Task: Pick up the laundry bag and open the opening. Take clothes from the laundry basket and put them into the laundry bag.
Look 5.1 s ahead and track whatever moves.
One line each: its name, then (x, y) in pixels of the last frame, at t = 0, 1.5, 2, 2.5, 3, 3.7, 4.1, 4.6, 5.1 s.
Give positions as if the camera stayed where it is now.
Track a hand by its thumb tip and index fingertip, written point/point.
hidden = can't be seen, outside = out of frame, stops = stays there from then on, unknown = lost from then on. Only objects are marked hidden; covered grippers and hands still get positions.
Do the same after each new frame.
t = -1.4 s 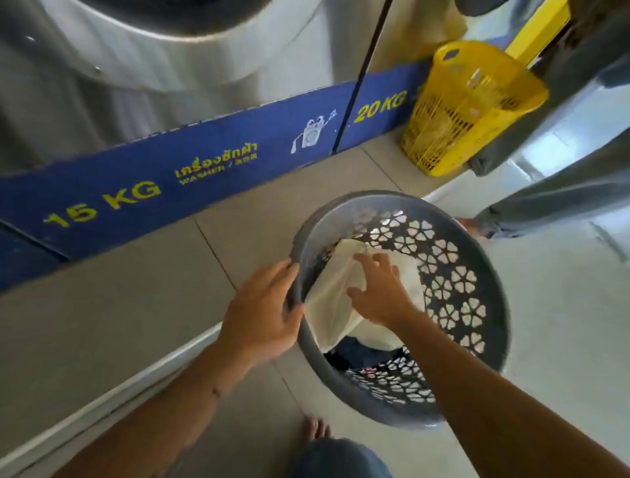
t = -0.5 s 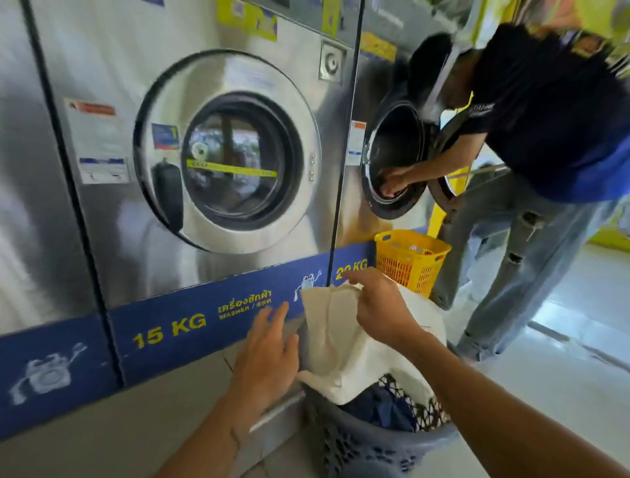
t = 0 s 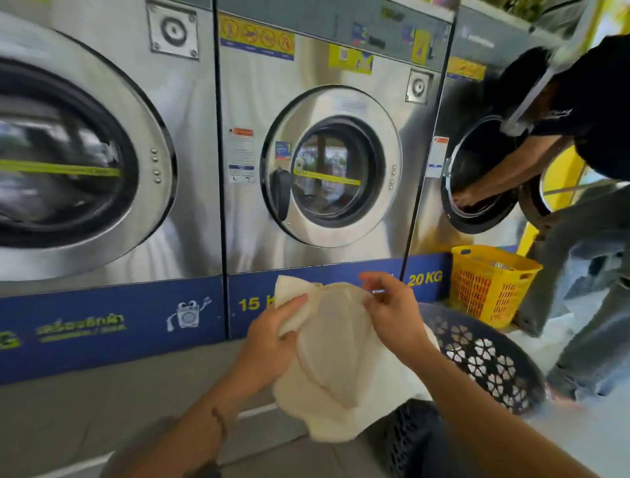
cream mesh laundry bag: (337, 360) (341, 359) (341, 360) (337, 353) (326, 353) (325, 350) (326, 353) (327, 363) (304, 450)
navy blue garment: (427, 390) (427, 390) (425, 386) (396, 331) (359, 305) (357, 301) (358, 326) (351, 329) (333, 403)
left hand: (292, 332)/(308, 292) (343, 331)/(347, 307) (340, 327)/(343, 304) (333, 318)/(337, 297) (325, 309)/(331, 291) (333, 305)/(334, 288) (328, 316)/(338, 295) (324, 330)/(337, 304) (266, 416)/(290, 396)
right hand: (367, 300)/(358, 279) (421, 432)/(403, 394) (425, 417)/(418, 408) (416, 342)/(411, 338) (355, 353)/(341, 339) (346, 363)/(337, 325) (362, 367)/(355, 351) (347, 354)/(338, 351) (331, 462)/(338, 464)

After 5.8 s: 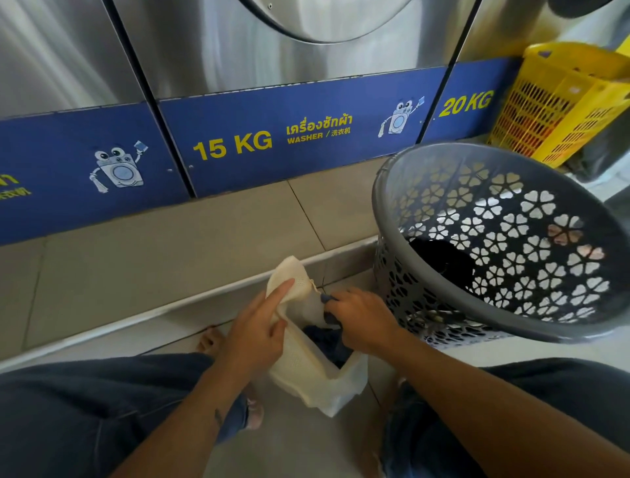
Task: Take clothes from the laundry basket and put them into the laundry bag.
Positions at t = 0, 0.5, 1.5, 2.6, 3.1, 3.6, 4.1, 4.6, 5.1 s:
cream mesh laundry bag: (307, 350) (307, 359) (333, 328) (358, 306) (358, 299) (349, 282) (337, 271) (360, 275) (349, 276)
navy blue garment: (328, 340) (317, 340) (341, 313) (368, 300) (373, 305) hidden hidden hidden hidden
black garment with patterned beige waistband: (443, 264) (443, 264) (443, 264) (429, 269) (432, 269) (399, 207) (393, 259) (399, 229) (398, 268)
left hand: (281, 318)/(290, 276) (284, 323)/(296, 285) (314, 290)/(318, 253) (351, 278)/(353, 247) (341, 269)/(342, 225) (342, 204)/(350, 138) (338, 216)/(354, 161) (363, 221)/(386, 173) (343, 217)/(360, 159)
right hand: (343, 326)/(328, 308) (328, 349)/(308, 317) (357, 292)/(335, 271) (436, 322)/(416, 304) (443, 264)/(425, 261) (424, 222)/(408, 208) (405, 271)/(405, 200) (408, 225)/(418, 210) (416, 258)/(408, 198)

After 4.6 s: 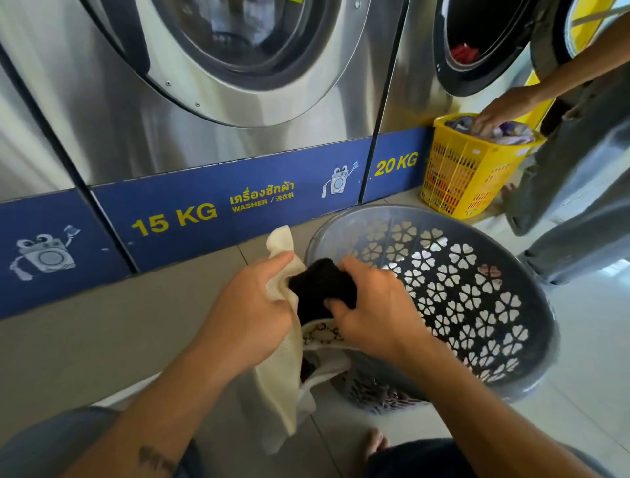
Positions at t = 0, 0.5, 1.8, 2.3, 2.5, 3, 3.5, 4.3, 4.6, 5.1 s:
cream mesh laundry bag: (280, 360) (268, 362) (265, 371) (259, 372) (265, 371) (255, 377) (257, 377) (241, 387) (254, 396) (225, 439)
black garment with patterned beige waistband: (323, 301) (328, 340) (331, 340) (314, 338) (321, 335) (321, 307) (315, 341) (298, 353) (287, 358) (266, 407)
left hand: (279, 303)/(299, 252) (258, 301)/(272, 243) (258, 311)/(273, 252) (254, 303)/(267, 248) (256, 305)/(271, 250) (250, 304)/(269, 254) (252, 303)/(273, 253) (236, 315)/(261, 264) (245, 327)/(265, 280) (200, 370)/(233, 331)
right hand: (328, 298)/(337, 282) (340, 330)/(331, 269) (335, 333)/(347, 320) (336, 319)/(323, 266) (327, 333)/(328, 304) (295, 379)/(272, 339) (332, 332)/(321, 297) (315, 362)/(298, 297) (297, 369)/(282, 333) (272, 424)/(269, 398)

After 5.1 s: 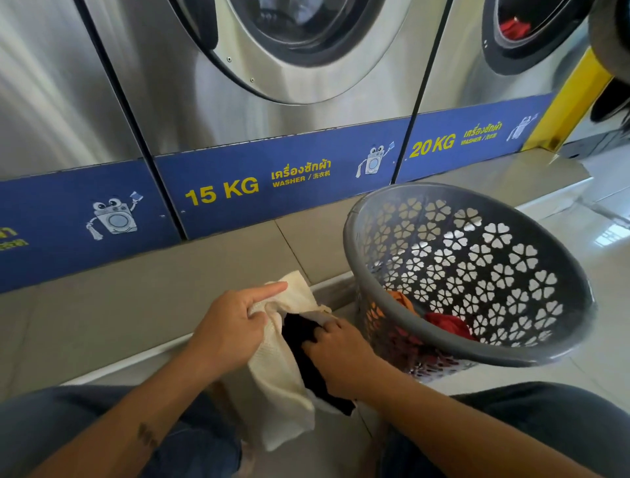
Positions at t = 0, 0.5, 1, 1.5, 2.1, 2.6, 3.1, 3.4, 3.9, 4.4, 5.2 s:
cream mesh laundry bag: (285, 370) (270, 375) (278, 381) (283, 382) (303, 371) (323, 347) (314, 346) (309, 356) (329, 359) (313, 378) (295, 381)
black garment with patterned beige waistband: (310, 357) (283, 355) (298, 360) (297, 357) (312, 357) (334, 338) (322, 336) (319, 343) (337, 350) (321, 355) (302, 361)
orange garment: (396, 304) (396, 304) (396, 304) (396, 304) (396, 304) (380, 302) (394, 301) (384, 306) (385, 267) (363, 292) (355, 321)
left hand: (262, 313)/(291, 282) (246, 337)/(256, 302) (259, 352)/(274, 306) (262, 348)/(276, 303) (285, 339)/(292, 298) (319, 311)/(321, 280) (311, 318)/(312, 285) (305, 324)/(311, 292) (303, 325)/(310, 293) (282, 333)/(290, 301) (260, 341)/(269, 307)
right hand: (316, 371)/(313, 350) (291, 377)/(283, 341) (317, 362)/(313, 335) (316, 389)/(300, 364) (407, 262)/(393, 236) (405, 300)/(378, 283) (380, 327)/(370, 312) (389, 300)/(386, 304) (398, 269)/(384, 254) (389, 316)/(356, 297) (369, 338)/(351, 264)

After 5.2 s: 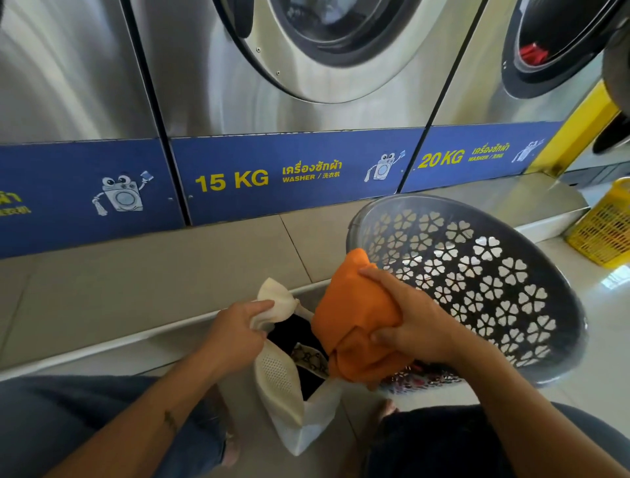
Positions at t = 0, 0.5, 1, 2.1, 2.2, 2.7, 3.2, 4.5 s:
cream mesh laundry bag: (293, 375) (297, 374) (278, 384) (277, 385) (275, 385) (273, 379) (284, 369) (304, 372)
black garment with patterned beige waistband: (301, 355) (304, 353) (264, 332) hidden hidden hidden hidden hidden
orange garment: (358, 320) (363, 307) (345, 326) (293, 338) (295, 346) (285, 358) (275, 361) (311, 359)
left hand: (262, 332)/(273, 299) (262, 332)/(274, 300) (245, 329)/(251, 292) (251, 321)/(259, 290) (246, 327)/(263, 293) (255, 336)/(266, 294) (250, 341)/(269, 299) (290, 340)/(293, 301)
right hand: (372, 338)/(361, 265) (388, 319)/(364, 282) (300, 360)/(293, 325) (275, 342)/(268, 322) (268, 359)/(266, 343) (303, 360)/(300, 328) (275, 375)/(283, 335) (429, 286)/(414, 255)

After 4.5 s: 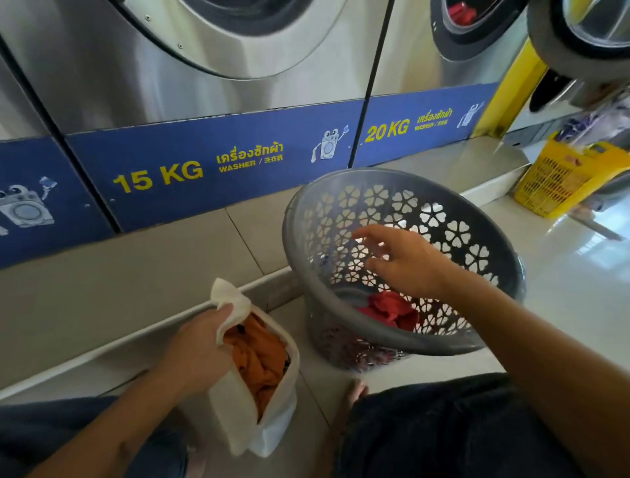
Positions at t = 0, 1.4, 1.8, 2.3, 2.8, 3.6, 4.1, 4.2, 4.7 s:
cream mesh laundry bag: (250, 375) (259, 356) (247, 376) (224, 387) (213, 395) (206, 394) (198, 401) (195, 406) (178, 395)
orange garment: (256, 360) (267, 338) (253, 351) (222, 363) (219, 364) (208, 366) hidden hidden hidden
red garment with white drawstring: (391, 310) (364, 295) (352, 236) (285, 330) (279, 344) (266, 342) (256, 350) (263, 344) (240, 376)
left hand: (230, 343)/(232, 300) (241, 318)/(245, 273) (216, 325)/(219, 282) (196, 343)/(198, 300) (190, 348)/(199, 301) (177, 357)/(188, 302) (165, 342)/(171, 306) (164, 343)/(170, 306) (156, 347)/(167, 303)
right hand: (368, 262)/(351, 233) (359, 296)/(338, 267) (354, 195)/(337, 160) (297, 327)/(256, 266) (316, 298)/(309, 280) (283, 261)/(277, 254) (213, 316)/(208, 309) (217, 332)/(208, 328) (168, 364)/(173, 339)

